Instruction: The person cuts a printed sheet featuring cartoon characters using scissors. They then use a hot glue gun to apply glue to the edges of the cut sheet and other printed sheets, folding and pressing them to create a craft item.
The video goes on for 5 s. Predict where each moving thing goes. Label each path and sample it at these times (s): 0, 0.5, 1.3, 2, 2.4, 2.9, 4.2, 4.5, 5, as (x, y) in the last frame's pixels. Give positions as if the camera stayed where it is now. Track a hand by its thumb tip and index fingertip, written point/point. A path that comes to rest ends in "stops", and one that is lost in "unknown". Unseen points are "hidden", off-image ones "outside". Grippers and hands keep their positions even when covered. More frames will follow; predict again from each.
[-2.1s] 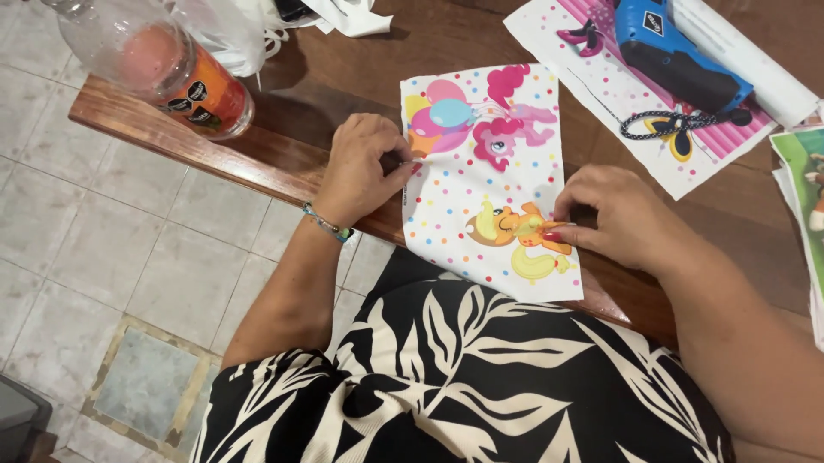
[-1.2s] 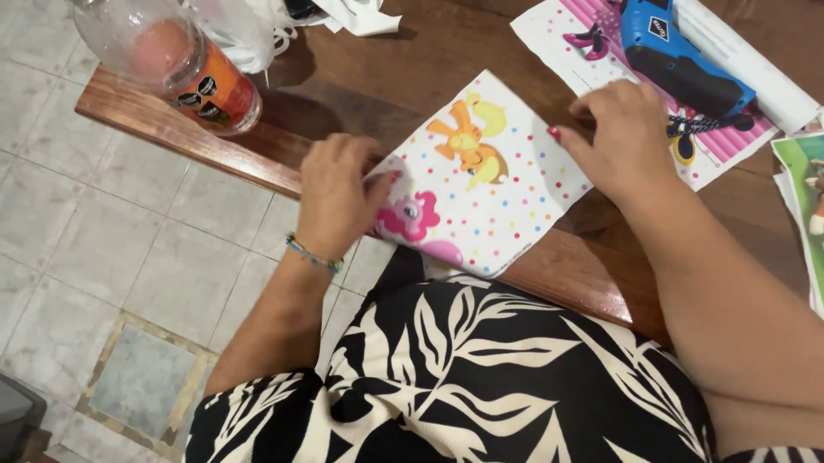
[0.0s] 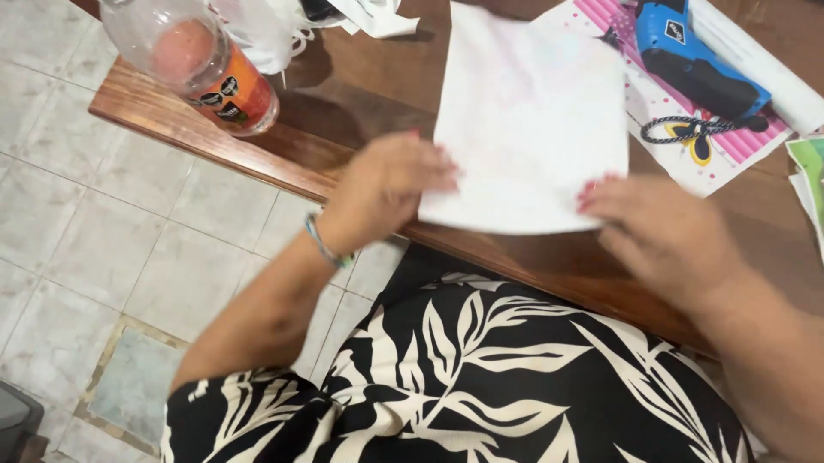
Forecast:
polka-dot pony print sheet: (530, 126) (533, 167) (532, 155) (529, 157) (530, 159) (533, 159) (523, 187) (518, 190) (523, 157)
left hand: (421, 174)/(458, 182) (467, 178)/(447, 194) (465, 136)/(449, 127) (466, 133)/(449, 130) (460, 128)/(442, 124) (452, 120)/(436, 124) (502, 229)/(512, 194) (460, 149)/(450, 133) (469, 92)/(460, 84)
right hand: (599, 226)/(586, 210) (596, 177)/(604, 157) (606, 151)/(632, 129) (607, 154)/(607, 129) (603, 160)/(609, 132) (604, 161)/(611, 129) (583, 173)/(597, 150) (585, 173)/(604, 160) (603, 110)/(613, 106)

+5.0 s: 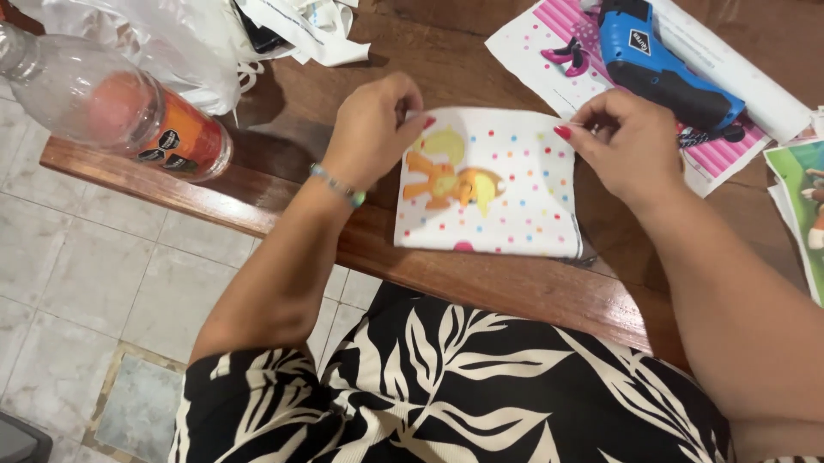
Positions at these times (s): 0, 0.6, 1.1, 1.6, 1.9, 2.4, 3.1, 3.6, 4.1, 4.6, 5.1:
polka-dot pony print sheet: (489, 184) (490, 171) (448, 191) (446, 187) (443, 189) (443, 189) (444, 185) (449, 190) stops
blue and black electric scissors: (659, 67) (644, 57) (650, 100) (670, 263) (649, 206) (651, 197) (658, 226) (643, 202) stops
left hand: (425, 124)/(413, 117) (492, 235)/(517, 210) (443, 258)/(470, 232) (465, 268)/(490, 238) (461, 268)/(487, 238) (463, 267)/(485, 240) (462, 270)/(483, 231) (467, 279)/(485, 243) (480, 285)/(485, 249) stops
right hand: (566, 133)/(576, 129) (651, 112)/(672, 46) (666, 152)/(682, 129) (715, 306)/(698, 261) (681, 246)/(690, 218) (708, 234)/(681, 176) (694, 267)/(680, 228) (671, 244)/(677, 211) (667, 249)/(683, 211) (670, 248)/(680, 206) (667, 249)/(680, 213)

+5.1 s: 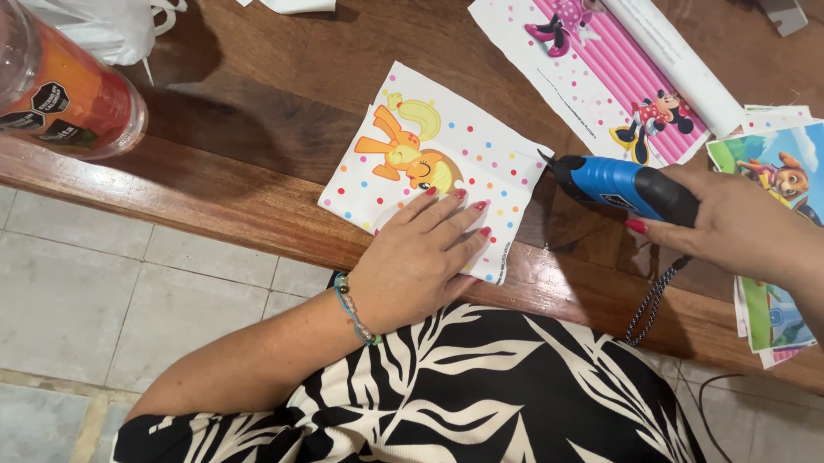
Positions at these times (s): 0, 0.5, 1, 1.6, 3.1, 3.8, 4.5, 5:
blue and black electric scissors: (619, 186) (620, 185) (617, 181) (614, 178) (574, 148) (538, 121) (509, 105) (489, 90)
right hand: (645, 230)/(651, 195) (648, 230)/(650, 195) (641, 225)/(649, 189) (638, 223)/(644, 183) (594, 191)/(601, 155) (561, 165)/(567, 124) (532, 147)/(541, 112) (509, 132)/(519, 92)

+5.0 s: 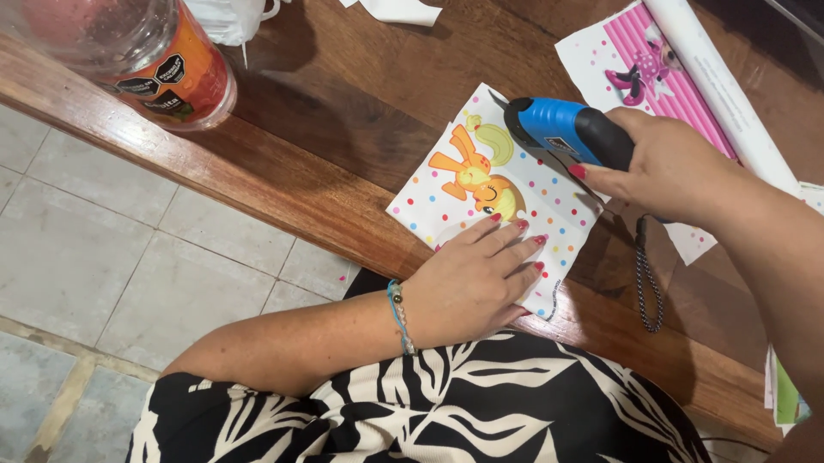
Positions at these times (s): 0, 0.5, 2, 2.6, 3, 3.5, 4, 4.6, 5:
polka-dot pony print sheet: (498, 202) (498, 202) (486, 210) (485, 216) (480, 216) (480, 222) stops
blue and black electric scissors: (566, 131) (547, 117) (625, 114) (615, 128) (615, 157) (561, 168) (551, 169) (542, 166) (541, 165)
left hand: (524, 311)/(538, 270) (524, 312)/(537, 269) (498, 304)/(518, 286) (470, 154)/(441, 128) (492, 122)/(486, 125) (503, 119)/(505, 126) stops
right hand: (582, 175)/(594, 138) (570, 161)/(581, 124) (611, 162)/(649, 109) (615, 172)/(626, 134) (606, 201)/(624, 147) (559, 221)/(577, 151) (554, 219)/(573, 152) (544, 212)/(568, 153) (542, 212)/(565, 153)

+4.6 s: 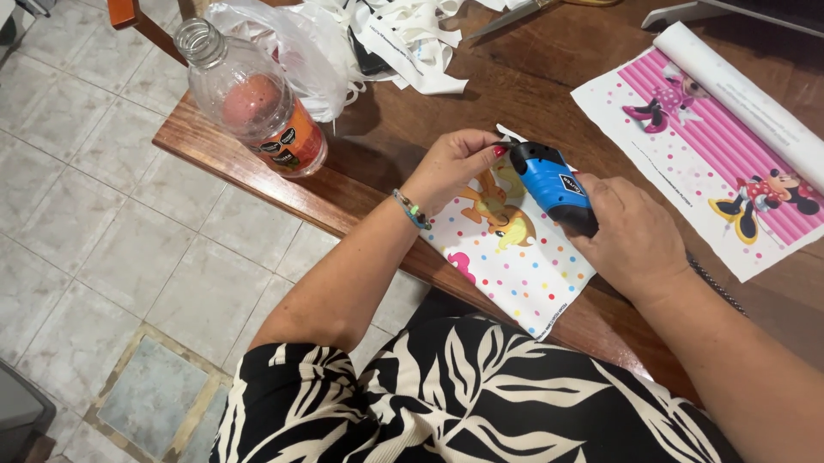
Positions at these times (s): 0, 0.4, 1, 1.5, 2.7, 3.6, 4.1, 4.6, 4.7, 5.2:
polka-dot pony print sheet: (510, 244) (510, 245) (513, 242) (521, 237) (665, 363) outside outside outside stops
blue and black electric scissors: (554, 186) (554, 186) (569, 167) (595, 150) (635, 178) (635, 178) (635, 178) (635, 178) (628, 173) (617, 160)
thin white offcut strip: (509, 132) (509, 132) (509, 132) (509, 132) (509, 132) (509, 132) (509, 132) (509, 132) (509, 132) (576, 168)
left hand: (505, 149)/(511, 157) (505, 149)/(514, 156) (508, 155)/(515, 158) (475, 217)/(447, 186) (738, 345)/(755, 337) outside outside (714, 275)/(706, 271) (653, 233)/(658, 226) (573, 209)/(563, 155)
right hand: (568, 229)/(580, 176) (566, 230)/(579, 176) (577, 215)/(598, 161) (592, 185)/(622, 142) (786, 375)/(794, 349) outside outside (733, 251)/(735, 223) (666, 238)/(677, 198) (625, 209)/(649, 175)

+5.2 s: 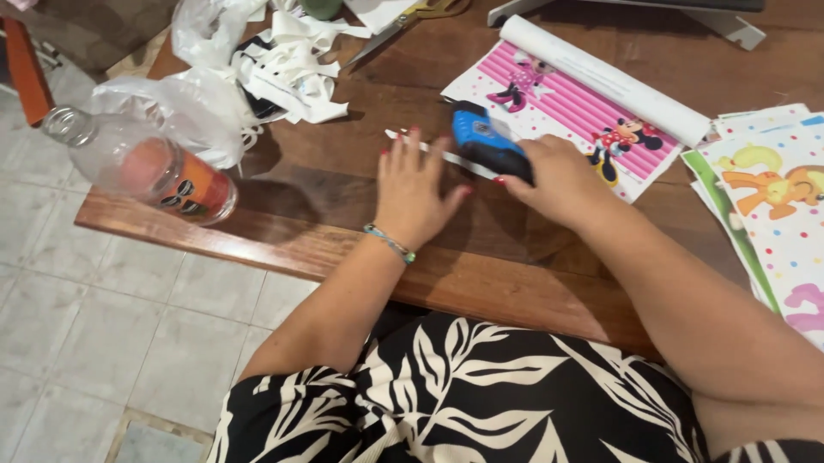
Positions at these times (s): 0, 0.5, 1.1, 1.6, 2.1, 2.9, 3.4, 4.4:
blue and black electric scissors: (487, 141) outside outside (762, 127) (746, 308) (729, 316) (770, 248) (774, 246)
left hand: (463, 191)/(442, 147) (392, 105)/(362, 57) (540, 148)/(548, 153) (535, 167)/(554, 161) (510, 239)/(530, 221) (508, 283)/(522, 254) (519, 274)/(541, 237) (554, 263)/(584, 244)
right hand: (505, 180)/(520, 147) outside/(820, 85) (774, 110)/(789, 90) (717, 151)/(728, 109) (742, 348)/(744, 313) (751, 348)/(728, 348) (770, 291)/(732, 261) (787, 275)/(734, 255)

